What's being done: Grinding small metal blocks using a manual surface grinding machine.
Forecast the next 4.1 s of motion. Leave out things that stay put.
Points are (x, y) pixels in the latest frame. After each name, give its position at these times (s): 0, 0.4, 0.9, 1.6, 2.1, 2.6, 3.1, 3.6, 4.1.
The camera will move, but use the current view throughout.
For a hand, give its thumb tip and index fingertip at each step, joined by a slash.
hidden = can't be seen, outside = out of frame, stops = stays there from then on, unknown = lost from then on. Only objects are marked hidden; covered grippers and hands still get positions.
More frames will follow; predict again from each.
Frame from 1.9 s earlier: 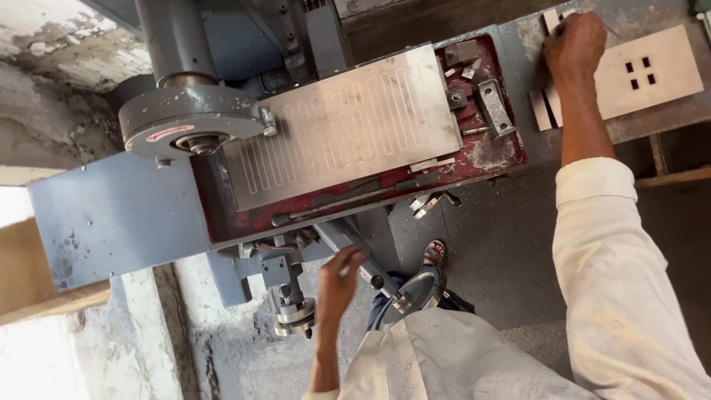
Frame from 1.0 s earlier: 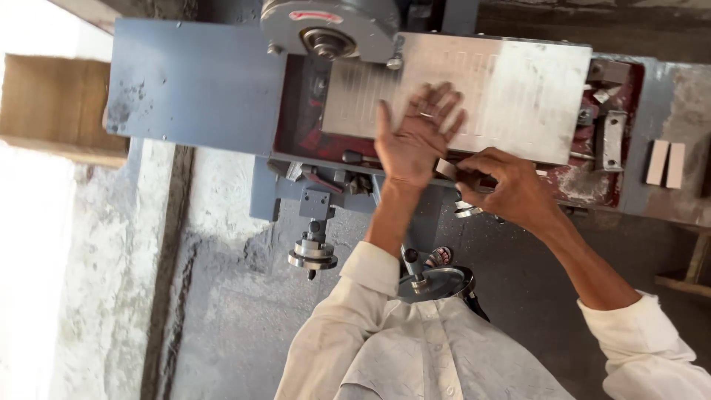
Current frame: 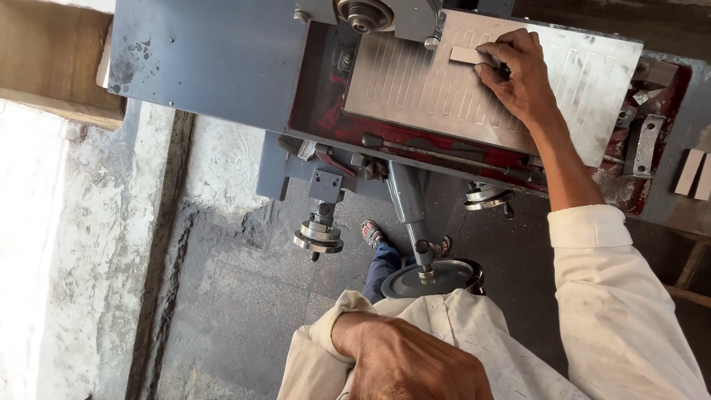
large chrome-rimmed handwheel: (432, 278) (432, 278) (432, 278) (432, 278) (427, 277) (448, 292) (473, 271) (481, 269) (487, 265)
small chrome handwheel with black handle: (319, 239) (319, 239) (317, 239) (304, 223) (311, 221) (325, 232) (341, 221) (348, 224) (354, 216)
long black lever rod: (444, 157) (444, 157) (462, 170) outside stops
sliding grinder table with magnetic chuck: (487, 94) (487, 94) (487, 94) (487, 94) (483, 72) (443, 74) (407, 34) (445, 45) (483, 43)
left hand: outside (343, 257)/(364, 263) (313, 253)/(291, 235) (337, 227)/(313, 219) (311, 224)/(330, 231) (306, 226)/(306, 239) (338, 230)/(341, 226) (327, 239)/(349, 228) (375, 234)/(372, 224)
right hand: (474, 70)/(482, 53) (473, 74)/(480, 55) (348, 157)/(351, 133) (685, 219)/(689, 207) (394, 298)/(406, 321) (386, 306)/(401, 323) (424, 280)/(433, 269) (520, 272)/(527, 288) (433, 261)/(441, 257)

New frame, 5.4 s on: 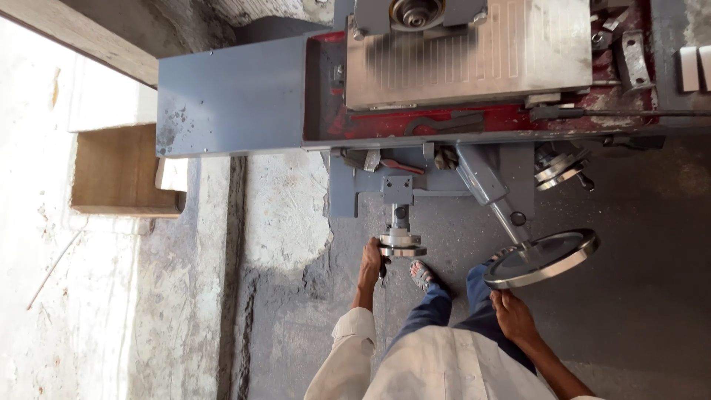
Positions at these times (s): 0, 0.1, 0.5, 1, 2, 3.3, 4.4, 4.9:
sliding grinder table with magnetic chuck: (469, 69) (470, 70) (420, 69) (425, 65) (432, 54) (429, 64) (464, 64) (429, 63)
left hand: (376, 235)/(388, 243) (375, 236)/(385, 246) (367, 237)/(379, 246) (381, 245)/(395, 251) (406, 253)/(410, 241) (422, 254)/(412, 243) (380, 240)/(395, 245) (381, 238)/(391, 244)
right hand: (494, 297)/(496, 293) (499, 290)/(499, 291) (560, 271)/(554, 288) (557, 274)/(550, 291) (540, 277)/(532, 296) (583, 254)/(581, 274) (511, 279)/(514, 278) (501, 284)/(496, 301)

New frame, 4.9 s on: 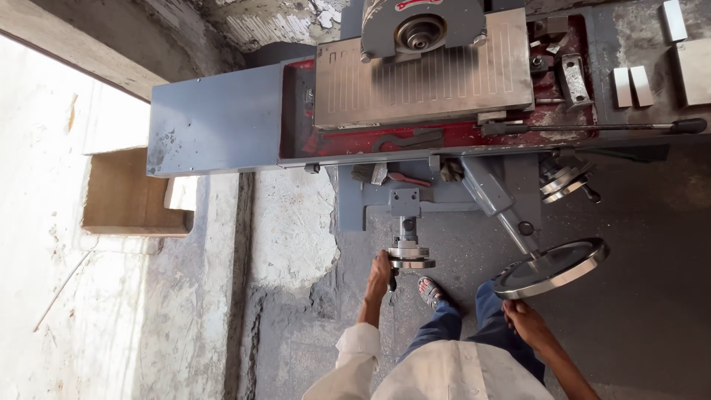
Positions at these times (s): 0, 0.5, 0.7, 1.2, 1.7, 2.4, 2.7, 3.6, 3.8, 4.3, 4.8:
large chrome-rimmed handwheel: (551, 268) (549, 265) (548, 264) (540, 258) (542, 258) (554, 267) (546, 262) (551, 274) (556, 277) (549, 275) (551, 270)
sliding grinder table with magnetic chuck: (423, 84) (448, 84) (463, 81) (427, 77) (424, 75) (457, 85) (424, 82) (467, 89) (462, 91) (423, 90) (445, 88)
left hand: (383, 253)/(395, 259) (385, 251)/(405, 264) (387, 250)/(411, 267) (385, 252)/(415, 256) (376, 278)/(371, 280) (437, 277)/(445, 273) (438, 266)/(433, 260) (429, 270)/(422, 269) (427, 271)/(420, 268) (388, 257)/(394, 260) (376, 257)/(390, 276)
right hand: (504, 296)/(500, 314) (582, 265)/(583, 256) (509, 296)/(510, 307) (587, 261)/(589, 280) (547, 285)/(543, 307) (552, 273)/(559, 265) (530, 296)/(522, 313) (508, 306)/(507, 318) (526, 307)/(527, 299) (503, 306)/(498, 320) (596, 268)/(596, 263)

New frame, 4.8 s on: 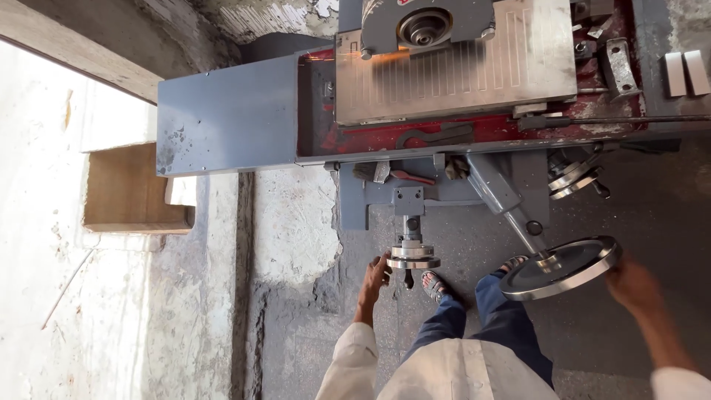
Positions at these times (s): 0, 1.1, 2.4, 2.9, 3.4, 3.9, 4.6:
large chrome-rimmed handwheel: (560, 268) (560, 270) (552, 273) (551, 269) (547, 260) (548, 269) (549, 267)
sliding grinder table with magnetic chuck: (455, 78) (438, 74) (426, 79) (458, 72) (448, 67) (421, 76) (470, 69)
left hand: (382, 252)/(395, 271) (397, 254)/(399, 273) (436, 264)/(425, 259) (442, 262)/(436, 257) (425, 264)/(419, 256) (399, 257)/(387, 258) (380, 245)/(387, 258)
right hand: (607, 267)/(607, 262) (506, 305)/(518, 324) (484, 301)/(489, 313) (554, 260)/(561, 256) (573, 260)/(575, 251) (482, 299)/(493, 308) (494, 291)/(500, 286)

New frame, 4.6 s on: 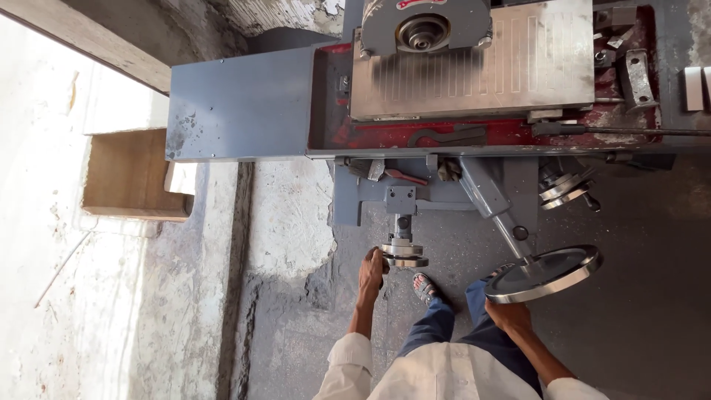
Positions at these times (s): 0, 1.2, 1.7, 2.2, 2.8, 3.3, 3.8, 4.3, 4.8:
sliding grinder table with magnetic chuck: (471, 78) (459, 80) (444, 84) (417, 77) (472, 70) (436, 70) (438, 72) (478, 68) (438, 73)
left hand: (376, 247)/(383, 261) (390, 267)/(407, 261) (420, 273)/(435, 262) (417, 268)/(410, 255) (408, 260)/(393, 256) (375, 247)/(387, 250) (363, 246)/(373, 247) (393, 251)/(414, 259) (399, 266)/(416, 256)
right hand: (488, 297)/(494, 292) (532, 285)/(536, 283) (583, 261)/(586, 263) (474, 301)/(476, 306) (489, 295)/(494, 293) (540, 292)/(551, 304) (553, 285)/(568, 301) (491, 290)/(499, 284) (516, 308)/(527, 322)

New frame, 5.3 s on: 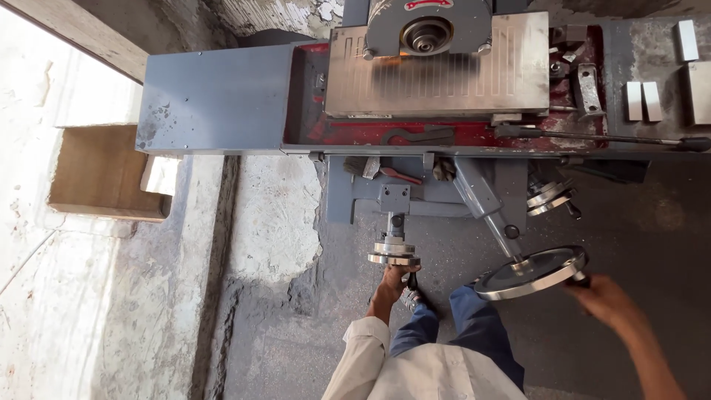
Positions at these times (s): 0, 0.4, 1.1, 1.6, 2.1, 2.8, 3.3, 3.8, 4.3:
large chrome-rimmed handwheel: (531, 272) (541, 279) (535, 273) (537, 273) (542, 272) (533, 267) (549, 275) (536, 267) (537, 265)
sliding grinder table with magnetic chuck: (438, 80) (483, 79) (424, 78) (465, 77) (456, 77) (446, 75) (485, 78) (427, 74) (454, 73)
left hand: (417, 268)/(413, 257) (394, 259)/(381, 255) (425, 267)/(425, 283) (431, 273)/(419, 271) (406, 265)/(403, 268) (428, 271)/(426, 279) (408, 263)/(402, 255) (420, 248)/(396, 256) (422, 263)/(372, 244)
right hand: (561, 282)/(572, 299) (490, 303)/(496, 308) (477, 296)/(487, 311) (512, 283)/(518, 278) (582, 270)/(587, 275) (575, 262)/(587, 271) (500, 290)/(506, 285) (476, 296)/(486, 310) (563, 259)/(571, 259)

